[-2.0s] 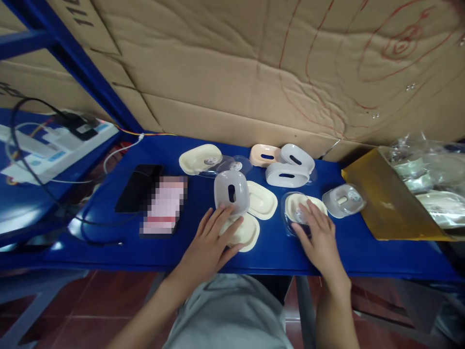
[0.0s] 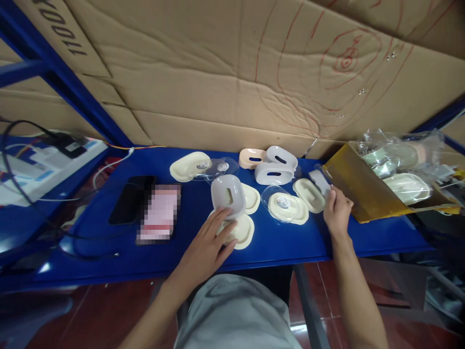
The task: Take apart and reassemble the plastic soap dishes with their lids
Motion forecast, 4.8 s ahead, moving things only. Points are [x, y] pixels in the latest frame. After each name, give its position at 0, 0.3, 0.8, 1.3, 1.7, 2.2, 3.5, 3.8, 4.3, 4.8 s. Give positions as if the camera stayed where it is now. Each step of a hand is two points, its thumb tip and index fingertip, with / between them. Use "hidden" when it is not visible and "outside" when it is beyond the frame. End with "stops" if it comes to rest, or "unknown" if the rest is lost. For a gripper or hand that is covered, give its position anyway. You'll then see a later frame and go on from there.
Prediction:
grey slotted soap tray: [228, 196] [219, 188] [219, 188] [219, 187] [228, 214] [247, 223] [241, 233] [242, 233] [243, 234] [226, 229]
cream soap dish base: [238, 231] [234, 228] [233, 235] [241, 231] [252, 229] [248, 241] [239, 248] hidden hidden hidden
cream soap dish base: [250, 199] [250, 199] [250, 199] [250, 199] [250, 199] [250, 199] [250, 199] [250, 199] [250, 199] [240, 192]
clear lid with sticker: [201, 169] [201, 169] [201, 169] [201, 169] [201, 169] [201, 169] [244, 222] [241, 229] [242, 231] [224, 227]
left hand: [233, 239]/[238, 224] [230, 236]/[232, 213] [234, 253]/[240, 236] [224, 215]/[222, 198] [252, 229]/[248, 227] [234, 248]/[238, 227] [231, 249]/[227, 225] [234, 252]/[230, 222] [234, 252]/[232, 222] [223, 245]/[226, 227]
right hand: [330, 193]/[326, 187] [330, 194]/[325, 188] [291, 221]/[288, 204] [246, 254]/[236, 243] [254, 250]/[256, 221] [260, 241]/[262, 227] [259, 236]/[251, 214] [257, 247]/[246, 229] [257, 248]/[242, 233] [240, 217]/[223, 202]

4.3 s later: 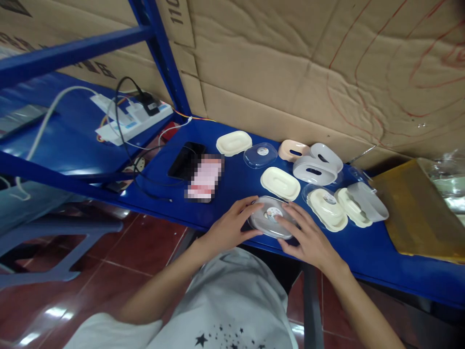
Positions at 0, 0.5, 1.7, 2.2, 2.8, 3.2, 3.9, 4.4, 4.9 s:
grey slotted soap tray: [272, 219] [258, 209] [249, 176] stops
grey slotted soap tray: [314, 172] [314, 172] [314, 172] [305, 179] [287, 198] [287, 199] [271, 213] [266, 217] [262, 222]
cream soap dish base: [280, 183] [279, 180] [283, 200] [268, 222] [252, 211] [250, 213] [268, 228] [264, 232] [261, 238]
clear lid with sticker: [273, 215] [258, 206] [250, 174] stops
left hand: [259, 232]/[265, 205] [253, 222]/[260, 207] [262, 200]/[270, 187] [260, 233]/[263, 234] [244, 225]/[248, 224] [240, 227]/[244, 226] [253, 224]/[260, 209] [250, 228]/[259, 220] [247, 234]/[251, 230]
right hand: [281, 236]/[273, 217] [273, 202]/[262, 184] [301, 205]/[296, 192] [321, 174]/[314, 166] [282, 169]/[274, 160] [287, 180]/[285, 169] [284, 235]/[277, 224] [279, 239]/[268, 228] [281, 243]/[273, 232]

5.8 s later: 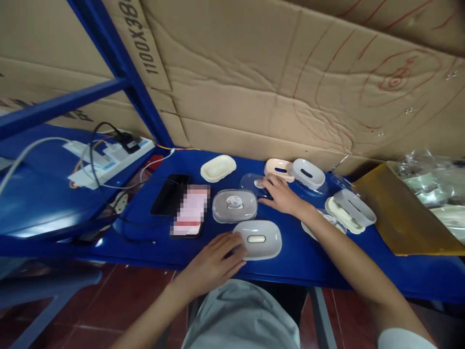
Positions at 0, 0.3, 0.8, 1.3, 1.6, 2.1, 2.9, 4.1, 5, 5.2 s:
grey slotted soap tray: [257, 238] [257, 239] [260, 241] [261, 243] [263, 242] [265, 212] [264, 206] stops
grey slotted soap tray: [308, 174] [308, 174] [308, 174] [308, 174] [308, 174] [308, 174] [308, 174] [292, 244] [274, 251] [279, 247]
cream soap dish base: [321, 227] [321, 227] [321, 227] [321, 227] [321, 227] [321, 227] [302, 251] [267, 253] [279, 251] [284, 246]
clear lid with sticker: [256, 185] [278, 197] [261, 239] [262, 241] [264, 240] [266, 209] [265, 203] stops
clear lid with sticker: [324, 225] [324, 225] [324, 225] [324, 225] [324, 225] [324, 225] [312, 214] [316, 216] [310, 217] [305, 225]
left hand: [241, 259]/[246, 255] [241, 259]/[247, 247] [242, 261]/[249, 240] [242, 262]/[250, 243] [239, 250]/[241, 223] [249, 235]/[254, 222] [289, 272]/[295, 265] [253, 270]/[256, 263] [258, 266]/[265, 257] [265, 264]/[270, 244]
right hand: [259, 200]/[255, 185] [280, 216]/[279, 198] [274, 260]/[261, 241] [271, 268]/[258, 247] [272, 267]/[260, 246] [290, 234]/[285, 208] [316, 225]/[315, 211] [306, 273]/[299, 258] [311, 231]/[312, 212] [314, 243]/[309, 223]

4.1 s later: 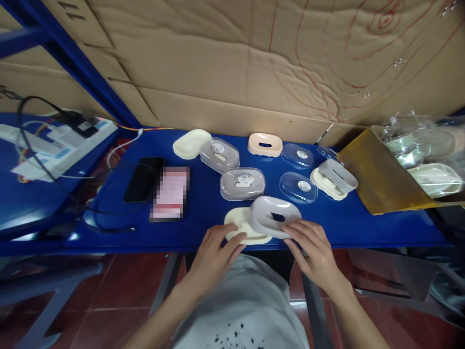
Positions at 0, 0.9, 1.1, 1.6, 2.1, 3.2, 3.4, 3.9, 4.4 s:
grey slotted soap tray: [275, 216] [258, 224] [263, 220] [263, 219] [267, 218] [281, 172] stops
peach slotted soap tray: [265, 144] [265, 144] [265, 144] [265, 144] [265, 144] [263, 144] [269, 139] [256, 211] [268, 211]
cream soap dish base: [245, 226] [258, 224] [263, 219] hidden hidden hidden hidden hidden hidden
clear lid with sticker: [299, 187] [294, 190] [289, 197] [266, 217] [268, 216] [281, 169] stops
left hand: [239, 243]/[241, 237] [244, 240]/[250, 231] [250, 237]/[254, 218] [253, 238]/[258, 219] [248, 232]/[252, 215] [240, 219]/[246, 208] [239, 218]/[244, 206] [222, 214]/[227, 198] [188, 152]/[187, 150]
right hand: [290, 240]/[282, 228] [296, 202]/[297, 185] [297, 213]/[293, 195] [274, 239]/[269, 218] [280, 235]/[274, 217] [275, 155]/[268, 150] [282, 151]/[275, 147] [274, 226]/[264, 218] [281, 229]/[276, 219]

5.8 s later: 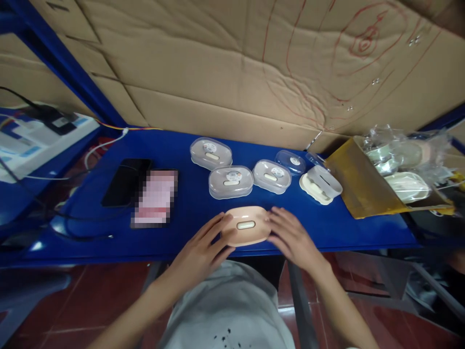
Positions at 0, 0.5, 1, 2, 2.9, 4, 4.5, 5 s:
grey slotted soap tray: [325, 180] [325, 180] [325, 180] [325, 180] [325, 180] [315, 193] [248, 231] [248, 229]
peach slotted soap tray: [246, 225] [248, 219] [247, 218] [243, 220] [244, 202] [246, 182] stops
cream soap dish base: [315, 189] [315, 189] [315, 189] [315, 189] [315, 189] [293, 219] [247, 234] [246, 229]
clear lid with sticker: [291, 162] [289, 158] [274, 200] [245, 218] [245, 199] [247, 179] stops
left hand: [230, 246]/[239, 233] [233, 237]/[244, 234] [231, 235]/[234, 217] [231, 236]/[232, 220] [233, 217]/[230, 201] [278, 229]/[282, 227] [231, 251]/[239, 236] [233, 247]/[236, 238]
right hand: [275, 230]/[265, 216] [288, 172]/[286, 153] [283, 213]/[287, 191] [250, 242]/[245, 223] [294, 219]/[299, 198] [319, 209]/[316, 200] [264, 252]/[249, 241] [307, 185]/[312, 170]

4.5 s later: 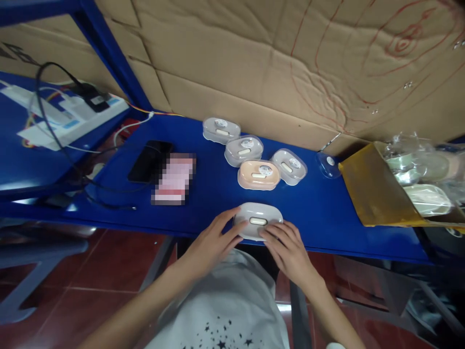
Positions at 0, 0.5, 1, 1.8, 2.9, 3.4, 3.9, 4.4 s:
grey slotted soap tray: [258, 221] [258, 218] [265, 215] [263, 219] [268, 220] [267, 220] [264, 218] [264, 216]
clear lid with sticker: [328, 165] [328, 164] [318, 190] [263, 216] [270, 217] [268, 217] [266, 216] [265, 214]
left hand: [239, 237]/[248, 224] [241, 234]/[245, 226] [246, 230]/[253, 222] [249, 234]/[256, 214] [253, 234]/[261, 203] [252, 232]/[260, 205] [252, 232]/[260, 207] [253, 233]/[257, 208]
right hand: [270, 243]/[257, 230] [318, 186]/[326, 172] [319, 202]/[326, 190] [272, 237]/[270, 217] [276, 238]/[287, 222] [276, 238]/[287, 223] [277, 237]/[275, 219] [274, 237]/[272, 218]

